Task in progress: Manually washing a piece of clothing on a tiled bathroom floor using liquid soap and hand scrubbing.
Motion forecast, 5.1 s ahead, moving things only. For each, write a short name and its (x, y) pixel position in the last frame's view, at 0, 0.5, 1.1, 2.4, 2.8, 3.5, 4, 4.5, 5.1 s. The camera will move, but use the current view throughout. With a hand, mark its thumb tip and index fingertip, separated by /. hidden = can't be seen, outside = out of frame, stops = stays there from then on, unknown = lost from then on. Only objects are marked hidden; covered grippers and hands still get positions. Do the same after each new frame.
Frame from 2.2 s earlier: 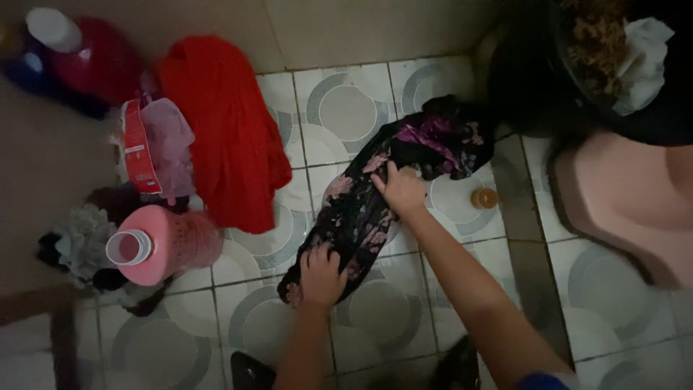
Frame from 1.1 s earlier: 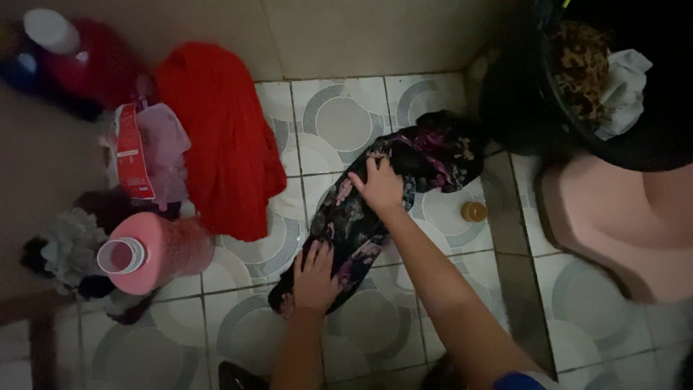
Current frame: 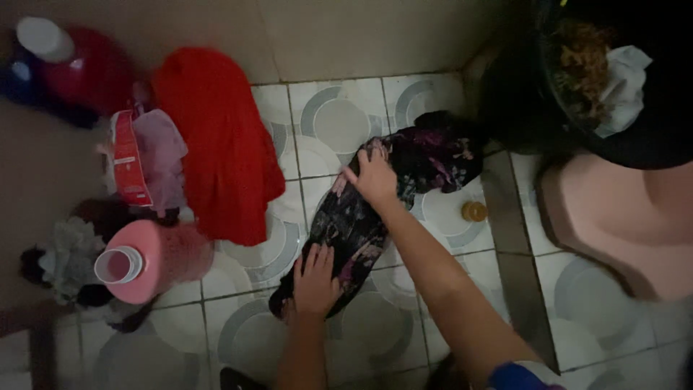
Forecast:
black floral garment: (361, 213) (359, 208) (361, 218) (351, 235) (361, 236) (356, 240) (361, 234) (358, 239) (359, 241)
dark scrub brush: (376, 160) (385, 188) hidden hidden hidden hidden hidden hidden hidden
left hand: (334, 275)/(329, 245) (343, 275)/(336, 246) (337, 274)/(333, 275) (346, 281)/(333, 250) (328, 282)/(336, 257) (364, 273)/(351, 238) (343, 269)/(348, 245) (339, 280)/(339, 259) (345, 273)/(343, 245)
right hand: (342, 166)/(363, 147) (356, 197)/(376, 189) (370, 202)/(391, 192) (344, 218)/(365, 198) (370, 197)/(387, 181) (350, 226)/(371, 211) (369, 197)/(389, 180) (365, 197)/(386, 183) (369, 194)/(389, 185)

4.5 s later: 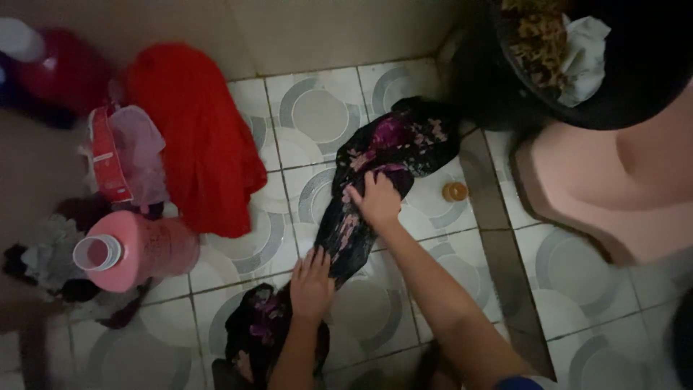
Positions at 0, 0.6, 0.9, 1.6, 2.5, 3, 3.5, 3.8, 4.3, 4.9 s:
black floral garment: (344, 230) (346, 232) (343, 234) (345, 234) (334, 247) (332, 231) (332, 243) (339, 233) (339, 230) (339, 227)
left hand: (328, 271)/(327, 250) (334, 264)/(330, 237) (333, 264)/(329, 239) (339, 264)/(333, 235) (309, 292)/(321, 266) (328, 269)/(319, 245) (325, 272)/(323, 247) stops
right hand: (348, 188)/(369, 173) (353, 184)/(372, 175) (338, 211)/(358, 199) (349, 187)/(369, 174) (322, 240)/(337, 220) (309, 240)/(327, 220) (318, 221)/(338, 207) (354, 173)/(375, 162) (354, 187)/(372, 179) (339, 167)/(360, 154)

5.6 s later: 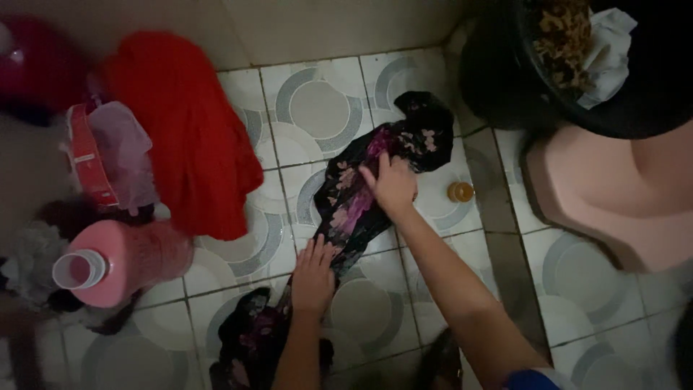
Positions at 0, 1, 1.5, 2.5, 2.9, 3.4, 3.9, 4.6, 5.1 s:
left hand: (328, 269)/(329, 245) (343, 265)/(345, 246) (340, 265)/(337, 233) (330, 274)/(332, 241) (334, 275)/(335, 244) (337, 277)/(336, 242) (337, 274)/(333, 238) (337, 272)/(334, 238) (337, 268)/(334, 236)
right hand: (359, 170)/(383, 160) (336, 227)/(356, 211) (335, 216)/(355, 203) (349, 171)/(371, 164) (354, 165)/(377, 157) (346, 177)/(368, 162) (343, 177)/(365, 161) (375, 174)/(397, 159) (370, 163)/(392, 150)

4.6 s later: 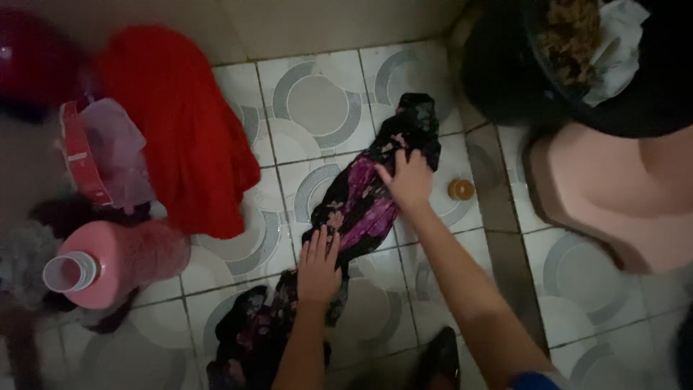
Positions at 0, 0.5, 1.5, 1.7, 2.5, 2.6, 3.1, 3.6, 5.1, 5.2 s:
black floral garment: (339, 227) (343, 225) (337, 243) (339, 242) (356, 225) (356, 226) (347, 230) (335, 245) stops
small amber bottle cap: (461, 190) (461, 190) (461, 190) (461, 190) (460, 190) (460, 190) (445, 192) (410, 194) (409, 189) (411, 187)
dark scrub brush: hidden hidden (411, 218) (418, 232) (429, 251) stops
left hand: (338, 266)/(335, 232) (338, 262)/(335, 230) (368, 261)/(357, 221) (372, 266)/(365, 221) (432, 238)/(429, 199) (432, 237)/(428, 199) (409, 228)/(397, 195) (376, 244)/(365, 217) (386, 237)/(377, 209) (385, 238)/(375, 208)
right hand: (376, 167)/(399, 152) (371, 156)/(394, 142) (372, 216)/(395, 202) (389, 222)/(412, 217) (443, 192)/(477, 181) (440, 192)/(472, 179) (428, 191)/(448, 179) (406, 200)/(409, 177) (410, 198)/(407, 174) (413, 196)/(410, 171)

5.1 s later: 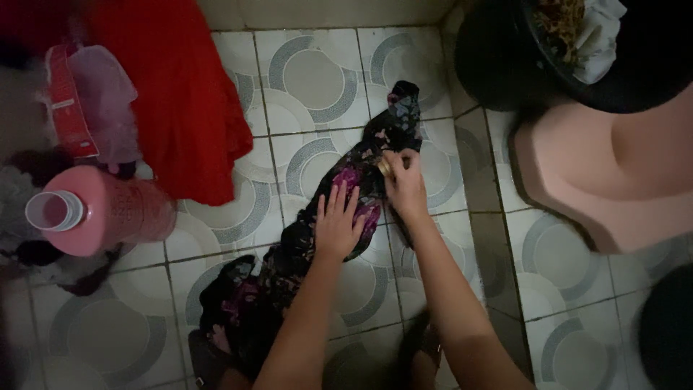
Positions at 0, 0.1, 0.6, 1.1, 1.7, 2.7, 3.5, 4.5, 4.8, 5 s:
small amber bottle cap: (387, 165) (388, 163) (390, 159) (389, 158) (408, 162) (427, 175) (441, 172) stops
dark scrub brush: (403, 227) (403, 227) (403, 227) (403, 227) (403, 227) (403, 227) (400, 209) (384, 159) hidden hidden
left hand: (362, 215)/(355, 187) (362, 216)/(354, 186) (360, 219)/(352, 190) (359, 219)/(352, 191) (359, 219)/(351, 190) (368, 218)/(354, 185) (357, 233)/(342, 198) (342, 249)/(313, 208) (340, 246)/(309, 210) (340, 244)/(300, 210)
right hand: (387, 176)/(386, 152) (390, 175)/(388, 149) (396, 167)/(391, 143) (395, 167)/(390, 142) (396, 163)/(413, 148) (413, 177)/(434, 175) (379, 210)/(398, 192) (354, 159)/(378, 149) (310, 203)/(329, 189) (347, 163)/(371, 152)

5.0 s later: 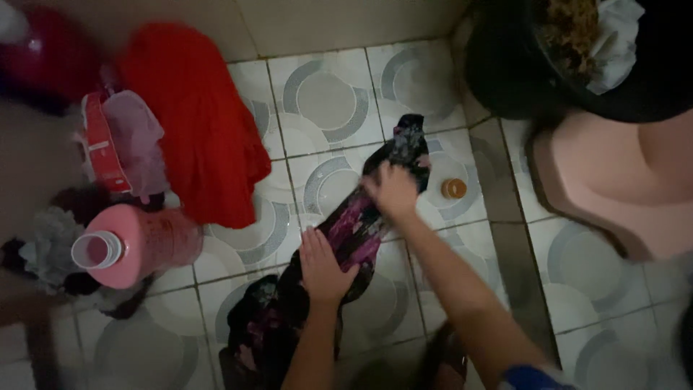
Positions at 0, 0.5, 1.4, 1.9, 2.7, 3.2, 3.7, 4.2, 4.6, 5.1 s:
black floral garment: (336, 238) (333, 240) (337, 239) (347, 242) (329, 245) (337, 238) (337, 237) (334, 255) (336, 240) (339, 240)
dark scrub brush: hidden hidden hidden hidden hidden (354, 202) (347, 195) (370, 162) (388, 137) (390, 141)
left hand: (358, 260)/(316, 228) (350, 259)/(304, 228) (365, 254)/(352, 215) (349, 260)/(349, 234) (352, 243)/(340, 230) (345, 246)/(337, 213) (350, 253)/(339, 217) (357, 239)/(339, 211) (350, 245)/(334, 215) (351, 249)/(334, 218)
right hand: (361, 180)/(385, 167) (339, 211)/(356, 194) (352, 196)/(374, 178) (363, 184)/(385, 177) (351, 217)/(367, 196) (336, 214)/(355, 190) (325, 213)/(341, 187) (332, 199)/(351, 180) (360, 141)/(381, 133) (365, 144)/(386, 131)

